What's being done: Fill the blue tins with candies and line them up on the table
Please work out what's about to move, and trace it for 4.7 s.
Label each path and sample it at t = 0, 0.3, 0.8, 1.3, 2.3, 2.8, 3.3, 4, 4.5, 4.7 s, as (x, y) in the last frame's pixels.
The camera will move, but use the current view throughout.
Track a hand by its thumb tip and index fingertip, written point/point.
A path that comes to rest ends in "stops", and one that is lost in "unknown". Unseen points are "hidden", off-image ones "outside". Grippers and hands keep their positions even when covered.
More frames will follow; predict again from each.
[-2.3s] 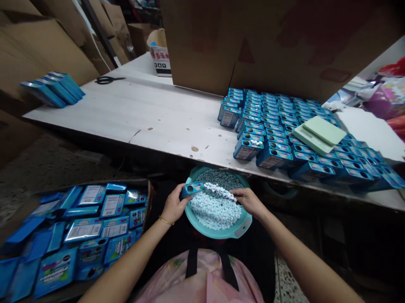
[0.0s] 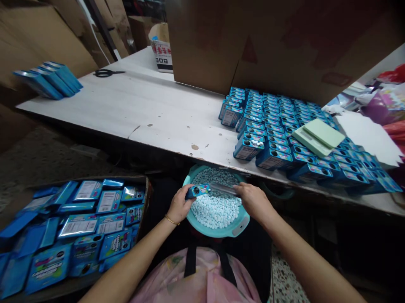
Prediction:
metal scoop: (224, 189) (209, 203) (220, 195) (219, 194) (245, 200) (231, 204) (218, 215) (219, 215) (220, 195) (211, 199)
blue candy tin: (197, 192) (184, 189) (191, 189) (202, 192) (219, 134) (230, 123) stops
blue candy tin: (87, 252) (87, 252) (87, 252) (87, 252) (87, 252) (87, 252) (87, 252) (77, 265) (134, 258) (146, 242)
left hand: (194, 197)/(194, 186) (183, 195)/(181, 185) (187, 195)/(186, 185) (198, 198)/(203, 187) (219, 135)/(218, 126) (139, 157)/(130, 148) (111, 253)/(99, 244) (93, 256)/(93, 246) (118, 273)/(131, 256) (151, 252)/(155, 229)
right hand: (242, 196)/(233, 194) (216, 205)/(211, 204) (234, 200)/(224, 197) (238, 198)/(229, 199) (261, 207)/(251, 205) (239, 215)/(236, 209) (227, 224)/(227, 218) (229, 221)/(227, 217) (228, 202)/(223, 200) (215, 204)/(211, 200)

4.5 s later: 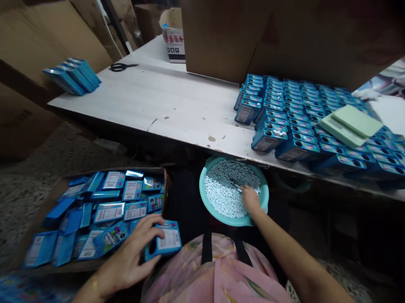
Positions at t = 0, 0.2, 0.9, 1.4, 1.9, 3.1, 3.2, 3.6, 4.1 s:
metal scoop: (237, 185) (228, 189) (251, 187) (249, 188) (228, 193) (245, 186) (246, 185) (228, 191) (239, 183)
blue candy tin: (165, 239) (174, 226) (224, 184) (228, 187) (203, 181) (222, 184) (222, 183) (208, 178) (210, 179)
left hand: (154, 251)/(164, 237) (180, 234)/(182, 214) (225, 191)/(225, 179) (226, 192)/(231, 182) (207, 186)/(202, 177) (221, 190)/(225, 178) (221, 189)/(224, 178) (211, 184)/(208, 174) (212, 184)/(210, 174)
right hand: (245, 192)/(241, 190) (232, 194)/(227, 191) (268, 193)/(257, 189) (265, 191)/(259, 193) (233, 197)/(228, 193) (262, 188)/(254, 190) (266, 187)/(257, 187) (235, 194)/(230, 193) (253, 189)/(244, 185)

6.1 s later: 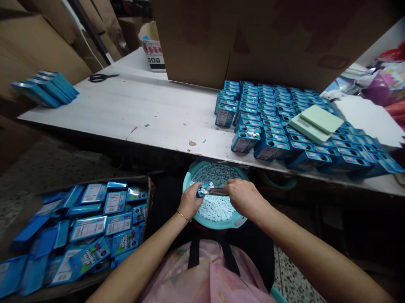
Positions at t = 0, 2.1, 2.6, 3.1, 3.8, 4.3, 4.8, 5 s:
metal scoop: (218, 192) (215, 204) (226, 201) (207, 197) (221, 189) (221, 186) (208, 197) (209, 195)
blue candy tin: (204, 190) (223, 125) stops
blue candy tin: (90, 258) (66, 261) (147, 245) (137, 225) (196, 190) (200, 189) (180, 186) (180, 187)
left hand: (202, 196)/(204, 184) (84, 258)/(80, 248) (162, 246)/(157, 221) (146, 225)/(145, 214) (197, 196)/(197, 184) (200, 196)/(200, 184) (182, 195)/(180, 185) (183, 194)/(181, 184)
right hand: (233, 192)/(228, 195) (222, 209)/(222, 206) (235, 205)/(234, 204) (213, 198)/(208, 198) (236, 190)/(227, 189) (240, 187)/(233, 188) (213, 200)/(206, 200) (220, 198)/(213, 197)

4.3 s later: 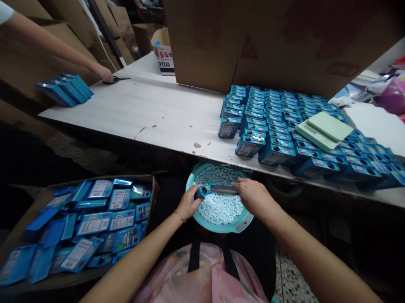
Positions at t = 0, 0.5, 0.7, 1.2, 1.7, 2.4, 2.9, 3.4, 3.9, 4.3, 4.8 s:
metal scoop: (224, 189) (211, 199) (211, 197) (222, 192) (228, 190) (217, 196) (219, 192) (223, 188) (214, 199) (218, 192) (221, 191)
blue candy tin: (204, 191) (188, 189) (187, 189) (204, 190) (203, 189) (188, 184) (205, 192) (193, 186) (191, 184) (201, 190) (203, 190)
left hand: (203, 198)/(204, 186) (185, 195)/(184, 186) (186, 194)/(184, 185) (202, 196)/(205, 184) (199, 195)/(201, 184) (189, 191)/(186, 181) (202, 197)/(207, 185) (191, 193)/(189, 183) (191, 191)/(188, 181) (197, 195)/(201, 183) (200, 196)/(203, 184)
right hand: (243, 191)/(236, 192) (215, 202)/(208, 203) (223, 201)/(215, 200) (239, 193)/(230, 195) (246, 192)/(240, 193) (229, 201)/(222, 198) (233, 192)/(229, 195) (232, 196)/(228, 196) (228, 203)/(222, 206) (233, 193)/(227, 196) (239, 195)/(231, 195)

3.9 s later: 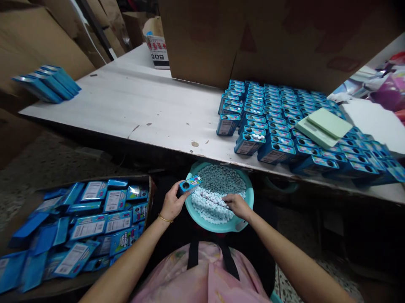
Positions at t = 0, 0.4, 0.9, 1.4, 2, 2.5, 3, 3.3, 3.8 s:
metal scoop: (214, 199) (218, 193) (221, 193) (225, 192) (213, 201) (220, 202) (222, 201) (224, 197) (219, 195)
blue candy tin: (189, 184) (200, 190) (202, 191) (198, 184) (224, 130) stops
blue candy tin: (123, 241) (123, 241) (123, 241) (123, 241) (123, 241) (123, 241) (110, 237) (151, 252) (156, 238)
left hand: (190, 192)/(187, 182) (196, 196)/(201, 184) (199, 197)/(202, 185) (189, 189)/(197, 177) (210, 138)/(203, 126) (108, 245)/(100, 238) (96, 244)/(98, 236) (143, 252)/(149, 231) (156, 251)/(157, 226)
right hand: (228, 203)/(222, 206) (233, 194)/(227, 197) (240, 196)/(232, 196) (242, 199)/(234, 196) (227, 208)/(218, 201) (226, 210)/(225, 207) (227, 209)/(227, 206) (232, 203)/(229, 200) (224, 201)/(220, 201)

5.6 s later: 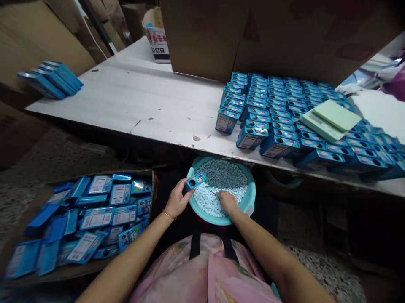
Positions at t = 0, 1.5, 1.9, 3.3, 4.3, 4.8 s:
metal scoop: (216, 194) hidden (225, 188) hidden (229, 183) (231, 190)

